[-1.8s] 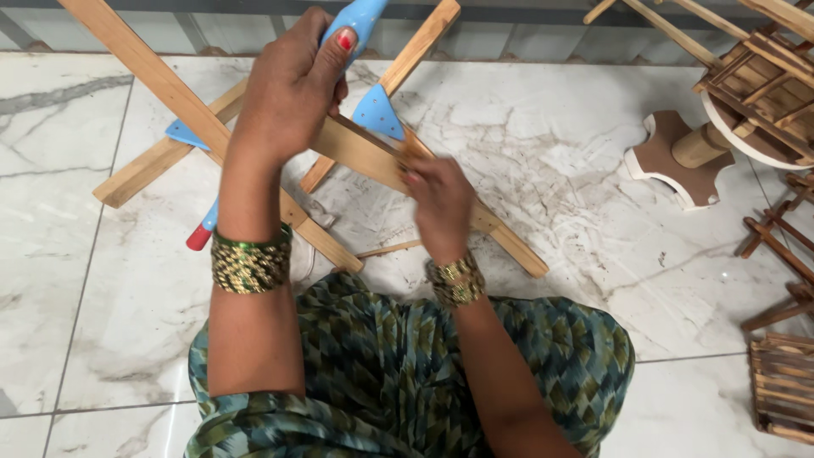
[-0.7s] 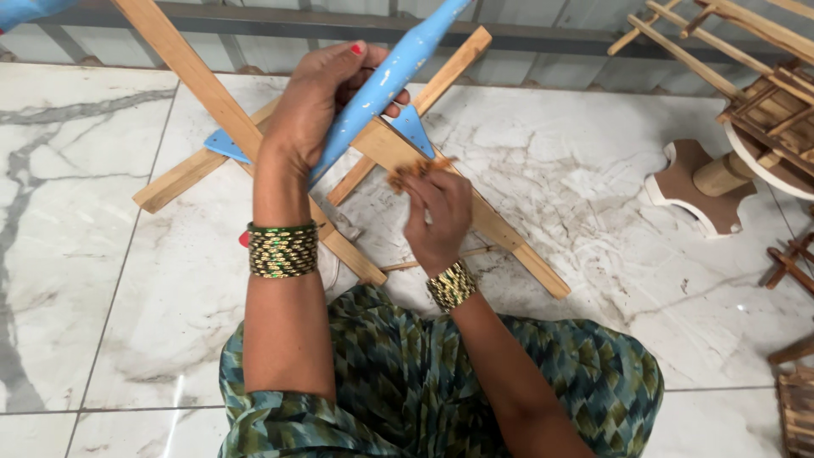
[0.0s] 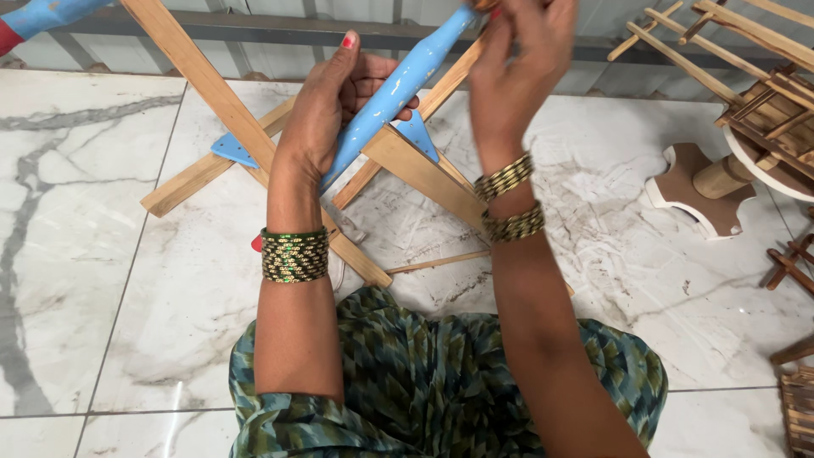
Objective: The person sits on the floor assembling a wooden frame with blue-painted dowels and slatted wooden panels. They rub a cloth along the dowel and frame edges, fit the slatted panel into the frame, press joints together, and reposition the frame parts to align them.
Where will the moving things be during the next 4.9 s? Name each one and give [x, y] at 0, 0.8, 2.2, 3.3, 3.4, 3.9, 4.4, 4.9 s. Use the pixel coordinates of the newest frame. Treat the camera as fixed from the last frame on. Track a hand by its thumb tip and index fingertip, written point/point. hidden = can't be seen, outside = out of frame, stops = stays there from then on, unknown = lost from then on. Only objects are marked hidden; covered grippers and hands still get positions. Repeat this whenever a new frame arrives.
wooden frame with blue handle: [432, 181] [437, 195] [437, 189] [420, 212] [453, 226] [437, 202] [421, 196] [415, 189]
small orange patterned cloth: [485, 5] [484, 23] [481, 208] [370, 183] [355, 179] [475, 202] [474, 197] [473, 192]
left hand: [345, 33]/[405, 67] [394, 75]/[408, 107] [403, 72]/[400, 89] [371, 130]/[364, 122] [373, 127]/[366, 117] [391, 79]/[380, 95] [419, 110]/[380, 88] [407, 74]/[374, 88]
right hand: [504, 27]/[490, 4] outside [473, 212]/[478, 204] [415, 191]/[397, 184] [386, 186]/[365, 177] [482, 201]/[472, 192] [388, 141]/[377, 122] [383, 132]/[375, 122]

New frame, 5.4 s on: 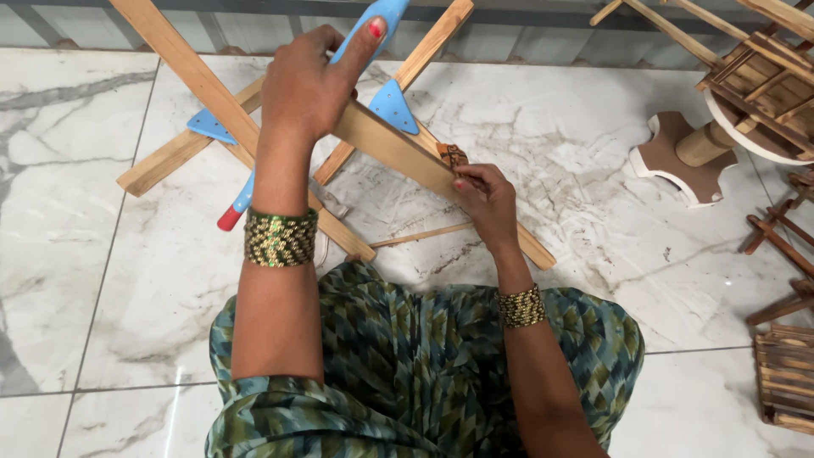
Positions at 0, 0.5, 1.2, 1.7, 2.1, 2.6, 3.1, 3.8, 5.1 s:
wooden frame with blue handle: [413, 162] [383, 139] [414, 150] [398, 144] [416, 154] [411, 168] [419, 214] [420, 219] [433, 229]
small orange patterned cloth: [454, 158] [403, 147] [467, 191] [479, 200] [488, 206] hidden hidden hidden [463, 224]
left hand: [377, 30]/[351, 72] [387, 27]/[347, 82] [389, 13]/[368, 70] [372, 16]/[359, 83] [369, 5]/[356, 67] [354, 37]/[342, 93] [318, 145]/[306, 171] [291, 189]/[272, 183] [417, 224]/[389, 224]
right hand: [457, 177]/[455, 166] [399, 109]/[397, 98] [473, 185]/[470, 168] [404, 162]/[398, 150] [483, 197]/[488, 191] [468, 187]/[464, 177] [500, 202]/[494, 197] [477, 186]/[480, 204] [480, 217]/[476, 211]

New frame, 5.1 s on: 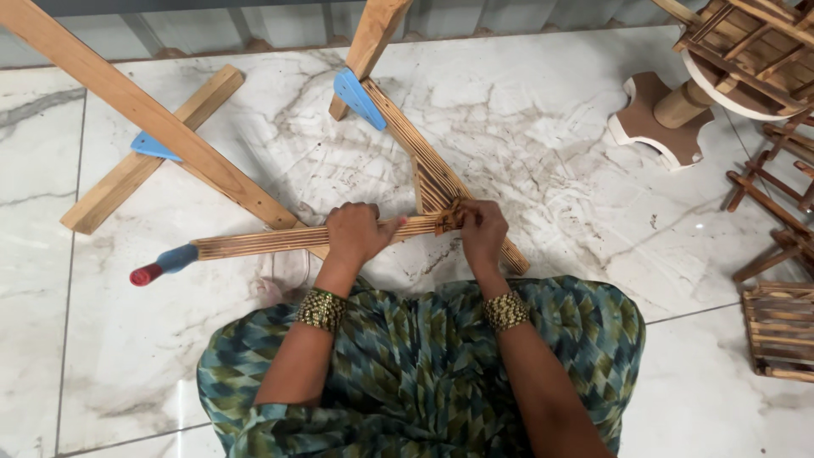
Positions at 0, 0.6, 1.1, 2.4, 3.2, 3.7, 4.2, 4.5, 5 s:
small orange patterned cloth: [450, 216] [423, 183] [397, 152] [382, 102] [350, 78] outside [386, 84] [411, 118] [461, 180]
left hand: [402, 223]/[373, 226] [392, 211]/[372, 229] [396, 212]/[379, 230] [397, 213]/[379, 231] [401, 213]/[385, 232] [400, 213]/[384, 234] [396, 213]/[380, 230] [392, 212]/[374, 232] [409, 246]/[374, 235]
right hand: [466, 207]/[461, 201] [416, 179]/[414, 177] [411, 132]/[415, 133] [382, 100]/[383, 91] [367, 107]/[352, 90] [423, 13]/outside [396, 97]/[389, 90] [413, 145]/[417, 149] [461, 165]/[460, 168]

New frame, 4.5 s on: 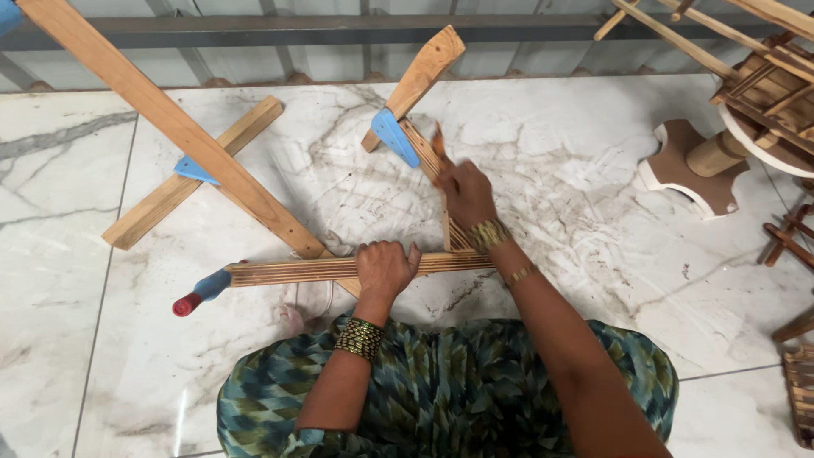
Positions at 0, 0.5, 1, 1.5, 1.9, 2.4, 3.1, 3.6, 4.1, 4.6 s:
wooden frame with blue handle: [436, 262] [437, 262] [458, 274] [526, 249] [496, 209] [476, 210] [479, 260] [464, 258] [462, 267] [464, 265]
small orange patterned cloth: [440, 153] [485, 215] [511, 217] [540, 219] [566, 221] [543, 232] [544, 234] hidden hidden hidden
left hand: [415, 243]/[395, 261] [429, 278]/[394, 264] [443, 292]/[415, 276] [484, 257]/[474, 243] [436, 206]/[441, 190] [355, 203]/[353, 173] [381, 356]/[381, 270] [376, 359]/[388, 285] [378, 352]/[383, 284] [364, 342]/[387, 279]
right hand: [440, 179]/[444, 183] [487, 200]/[485, 203] [484, 207]/[490, 227] [600, 197]/[588, 210] [547, 204]/[551, 204] [532, 215]/[531, 215] [582, 230]/[557, 225] [451, 173]/[440, 174] [484, 167]/[471, 155] [431, 396]/[392, 386]

